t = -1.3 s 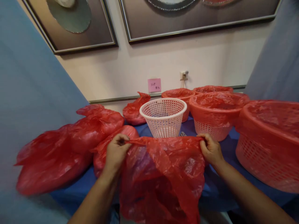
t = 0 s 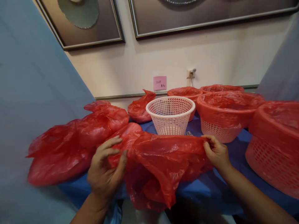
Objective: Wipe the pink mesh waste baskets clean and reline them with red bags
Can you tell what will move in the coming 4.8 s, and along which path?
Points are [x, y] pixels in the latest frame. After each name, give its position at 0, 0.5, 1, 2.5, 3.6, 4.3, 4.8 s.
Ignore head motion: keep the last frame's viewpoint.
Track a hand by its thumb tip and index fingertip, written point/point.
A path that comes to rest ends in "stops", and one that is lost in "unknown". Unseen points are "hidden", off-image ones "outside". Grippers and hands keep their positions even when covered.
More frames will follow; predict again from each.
red plastic bag: [164, 167] [161, 169] [165, 155] [143, 57] [171, 100] [172, 101] [171, 105]
left hand: [125, 152]/[121, 149] [143, 132]/[141, 134] [165, 214]/[162, 198] unknown
right hand: [205, 142]/[201, 138] [202, 144]/[200, 142] [205, 141]/[204, 142] [184, 81]/[185, 81] [191, 100]/[188, 100] [187, 112]/[186, 114] [190, 118]/[189, 119]

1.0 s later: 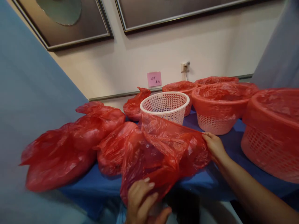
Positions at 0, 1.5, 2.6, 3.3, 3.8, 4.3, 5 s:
red plastic bag: [163, 152] [131, 54] [164, 97] [164, 98] [164, 102] stops
pink mesh waste basket: [165, 109] [165, 109] [165, 109] [165, 109] [166, 118] stops
right hand: [200, 135]/[200, 136] [176, 76]/[177, 76] [184, 95]/[181, 95] [181, 108]/[180, 110] [184, 113]/[183, 114] [183, 111]/[179, 111] [167, 116]/[161, 109]

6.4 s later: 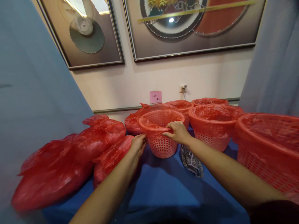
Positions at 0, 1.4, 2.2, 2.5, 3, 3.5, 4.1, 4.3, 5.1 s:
right hand: [164, 133]/[167, 129] [172, 132]/[171, 123] [159, 132]/[160, 130] [161, 132]/[161, 128] [167, 134]/[166, 131] [169, 136]/[167, 137] [168, 129]/[165, 129] [178, 127]/[174, 127] [158, 132]/[158, 131]

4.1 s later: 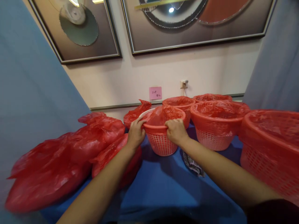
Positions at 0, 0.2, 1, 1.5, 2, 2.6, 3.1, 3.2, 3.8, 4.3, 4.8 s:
left hand: [143, 129]/[148, 121] [148, 129]/[151, 123] [149, 123]/[145, 125] [143, 130]/[142, 135] [146, 133]/[144, 132] [145, 122]/[144, 129] [144, 128]/[145, 130] [144, 126]/[144, 128] [144, 130]/[144, 122] [146, 129]/[148, 131] [155, 138]/[162, 134]
right hand: [169, 128]/[165, 128] [179, 126]/[175, 125] [158, 130]/[158, 130] [160, 133]/[159, 124] [162, 132]/[155, 128] [164, 130]/[161, 125] [165, 131]/[162, 127] [165, 132]/[162, 128] [166, 134]/[163, 130] [171, 131]/[170, 126] [166, 138]/[164, 134]

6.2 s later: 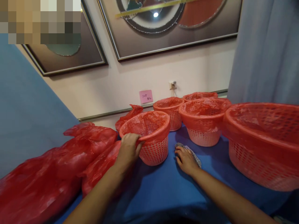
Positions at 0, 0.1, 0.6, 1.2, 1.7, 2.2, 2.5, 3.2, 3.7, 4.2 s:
red plastic bag: [146, 127] [145, 126] [153, 121] [159, 120] stops
pink mesh waste basket: [149, 141] [149, 141] [157, 134] [163, 134] [164, 133] [162, 134] [162, 134] [162, 133] [163, 136] [163, 136]
gray patterned cloth: [192, 155] [193, 155] [186, 154] [192, 159] [192, 162] [192, 162] [191, 162] [191, 162] [191, 161] [194, 167]
left hand: [142, 141]/[141, 141] [139, 139]/[138, 140] [147, 134]/[145, 135] [155, 131]/[153, 132] [158, 131]/[157, 132] [155, 152]/[152, 142] [155, 165]/[155, 156] [159, 131]/[159, 128] [159, 157]/[157, 145] [154, 136]/[132, 119]
right hand: [178, 156]/[174, 152] [182, 157]/[178, 152] [183, 157]/[179, 149] [193, 155]/[191, 150] [192, 155]/[190, 151] [192, 156]/[190, 152] [192, 156]/[190, 152] [191, 156]/[189, 153] [192, 156]/[190, 151] [199, 130]/[217, 108]

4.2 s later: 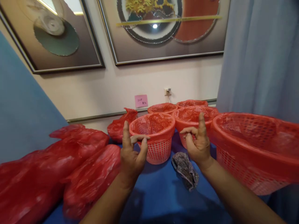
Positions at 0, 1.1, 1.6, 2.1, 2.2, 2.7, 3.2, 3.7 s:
red plastic bag: [153, 126] [153, 126] [153, 126] [153, 126] [153, 126] [153, 127] [148, 138] [145, 137]
pink mesh waste basket: [155, 141] [155, 141] [155, 141] [155, 141] [155, 141] [156, 141] [151, 156] [149, 155]
left hand: [145, 141]/[124, 124] [133, 132]/[114, 121] [135, 134]/[120, 122] [142, 145]/[141, 137] [143, 141]/[144, 135] [153, 140]/[151, 137] [157, 159]/[158, 150] [147, 159]/[151, 154]
right hand: [188, 136]/[203, 117] [180, 125]/[182, 109] [178, 128]/[180, 113] [177, 157]/[174, 153] [177, 160]/[174, 157] [177, 159]/[175, 157] [173, 154]/[172, 145] [169, 146]/[172, 134]

